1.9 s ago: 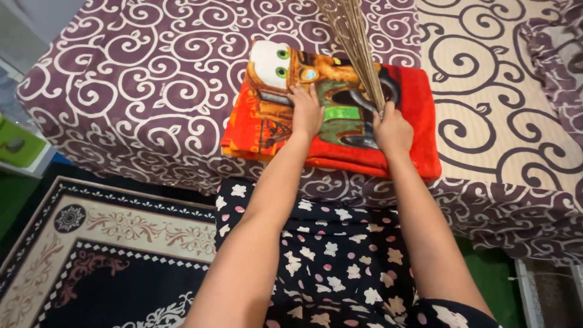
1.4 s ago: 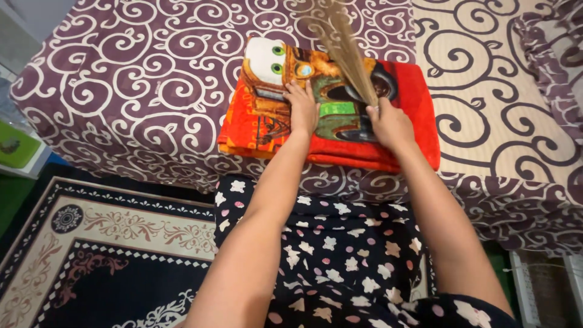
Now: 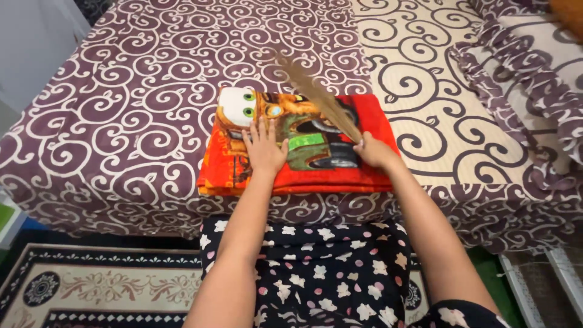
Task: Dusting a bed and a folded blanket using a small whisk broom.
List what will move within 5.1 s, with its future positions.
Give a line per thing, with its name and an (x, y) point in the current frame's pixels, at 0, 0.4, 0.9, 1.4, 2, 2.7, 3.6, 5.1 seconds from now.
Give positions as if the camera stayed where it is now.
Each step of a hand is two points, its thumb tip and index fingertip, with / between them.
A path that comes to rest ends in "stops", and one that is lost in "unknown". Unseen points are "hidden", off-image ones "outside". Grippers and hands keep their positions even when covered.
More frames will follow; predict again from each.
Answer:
small stick whisk broom: (326, 104) (334, 89) (296, 102) (325, 103) (408, 95) (330, 63) (406, 78) (406, 78)
left hand: (287, 139)/(270, 117) (316, 117)/(306, 110) (319, 104)/(319, 115) (329, 112)/(330, 122) (303, 142)/(291, 121) (256, 119)/(240, 100) (302, 177)/(300, 154) (229, 141)/(222, 133)
right hand: (355, 146)/(365, 142) (343, 146)/(349, 125) (385, 155)/(378, 139) (334, 152)/(345, 128) (379, 117)/(378, 124) (332, 99)/(329, 104) (365, 140)/(376, 124) (354, 186)/(348, 150)

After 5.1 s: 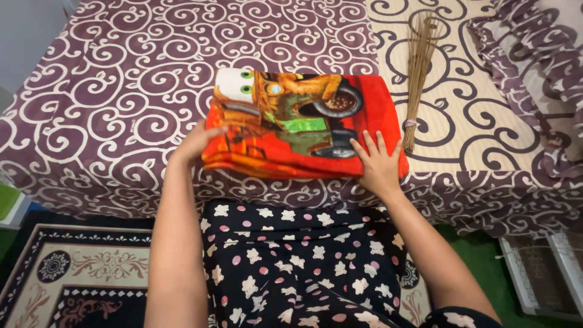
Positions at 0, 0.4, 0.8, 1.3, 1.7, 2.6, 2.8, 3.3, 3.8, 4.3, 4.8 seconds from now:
folded red cartoon truck blanket: (304, 124) (301, 107) (241, 34) (163, 57) (158, 64) (172, 65) stops
small stick whisk broom: (418, 82) (418, 82) (418, 82) (418, 82) (408, 68) (313, 96) (400, 82) (374, 83) (353, 72) (359, 75) (416, 114)
left hand: (227, 131)/(220, 123) (206, 76)/(200, 56) outside (187, 112)/(170, 111) (194, 120)/(172, 119) (276, 131)/(266, 114) (283, 133)/(268, 114) (302, 139)/(298, 128) (273, 126)/(267, 116) stops
right hand: (357, 178)/(352, 141) (404, 119)/(402, 102) (355, 20)/outside (323, 55)/(338, 31) (398, 117)/(417, 107) (353, 131)/(351, 130) (376, 112)/(375, 113) (355, 118)/(356, 113) (363, 111)/(361, 111) (363, 112)/(359, 116) (374, 130)/(368, 133)

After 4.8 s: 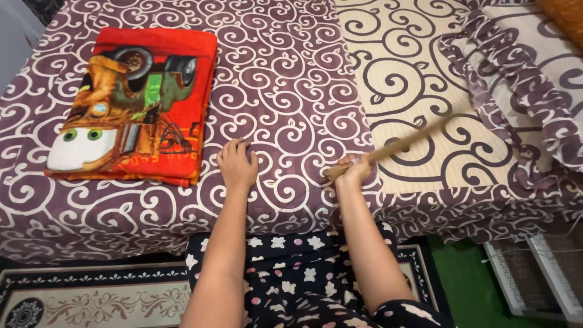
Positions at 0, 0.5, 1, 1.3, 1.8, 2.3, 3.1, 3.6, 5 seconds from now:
small stick whisk broom: (401, 144) (420, 151) (309, 85) (398, 170) (329, 107) (349, 153) (316, 89) (293, 68) (362, 74)
left hand: (253, 153)/(248, 144) (257, 152)/(251, 143) (293, 147)/(286, 129) (299, 162)/(308, 148) (267, 140)/(268, 127) (279, 147)/(281, 138) (289, 131)/(285, 129) (302, 141)/(294, 125) (258, 151)/(258, 138)
right hand: (359, 152)/(353, 155) (355, 155)/(346, 156) (321, 140)/(331, 131) (307, 154)/(318, 139) (307, 155)/(317, 140) (309, 154)/(319, 138) (315, 151)/(321, 143) (305, 136)/(306, 130) (344, 110)/(351, 109)

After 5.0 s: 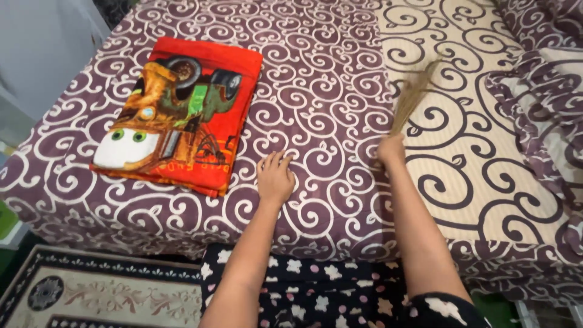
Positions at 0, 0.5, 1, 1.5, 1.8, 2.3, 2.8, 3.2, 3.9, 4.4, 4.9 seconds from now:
small stick whisk broom: (407, 108) (365, 87) (327, 84) (339, 83) (303, 73) (327, 67) (386, 68) (353, 63) (298, 66) (293, 68) (370, 55)
left hand: (289, 170)/(290, 156) (299, 143)/(286, 125) (349, 204)/(348, 177) (328, 134)/(326, 129) (287, 105)/(273, 88) (288, 95)/(276, 80) stops
right hand: (379, 137)/(386, 137) (353, 119)/(356, 115) (344, 117)/(345, 114) (352, 118)/(352, 112) (343, 104)/(343, 99) (347, 95)/(346, 93) (378, 89)/(380, 90) (358, 92)/(357, 92) (325, 98)/(324, 95) (319, 104)/(320, 99) (353, 91)/(362, 87)

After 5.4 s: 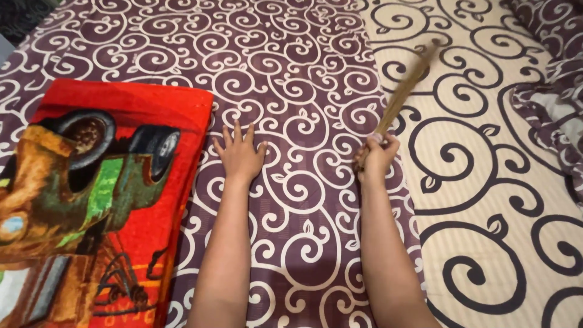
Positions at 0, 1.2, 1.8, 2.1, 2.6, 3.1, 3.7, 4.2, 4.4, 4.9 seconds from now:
small stick whisk broom: (397, 103) (386, 103) (372, 101) (267, 105) (350, 155) (371, 203) (292, 224) (326, 213) (368, 211) (323, 214)
left hand: (266, 144)/(251, 125) (264, 145)/(248, 126) (264, 146)/(249, 127) (268, 149)/(254, 130) (377, 310)/(375, 283) (246, 232)/(235, 214) (235, 236)/(226, 218) (230, 242)/(227, 224) (190, 226)/(181, 203) (221, 227)/(202, 205)
right hand: (364, 138)/(374, 134) (368, 136)/(371, 132) (361, 140)/(363, 136) (317, 150)/(316, 139) (360, 214)/(369, 203) (378, 279)/(382, 266) (356, 300)/(360, 284) (349, 281)/(349, 272) (372, 268)/(374, 264) (332, 286)/(336, 276)

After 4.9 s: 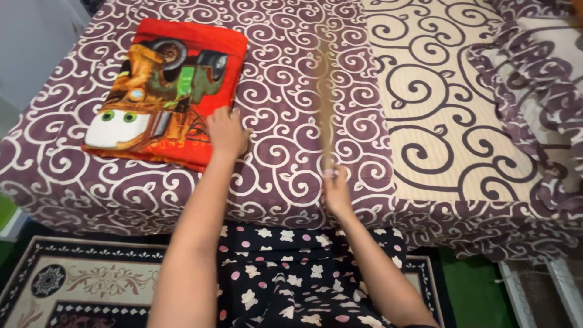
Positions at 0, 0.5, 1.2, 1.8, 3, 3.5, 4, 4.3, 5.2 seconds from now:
small stick whisk broom: (326, 118) (349, 114) (466, 126) (378, 121) (326, 111) (316, 108) (360, 99) (310, 115) (322, 129)
left hand: (249, 132)/(236, 115) (284, 150)/(270, 131) (282, 151)/(270, 132) (283, 150)/(271, 132) (281, 150)/(270, 132) (280, 149)/(269, 132) (279, 149)/(268, 132) (279, 149)/(268, 132) (276, 146)/(267, 132)
right hand: (331, 169)/(334, 167) (372, 165)/(373, 163) (438, 157)/(438, 159) (407, 157)/(410, 154) (356, 144)/(361, 139) (357, 144)/(362, 140) (372, 143)/(375, 142) (357, 151)/(362, 146) (355, 170)/(358, 173)

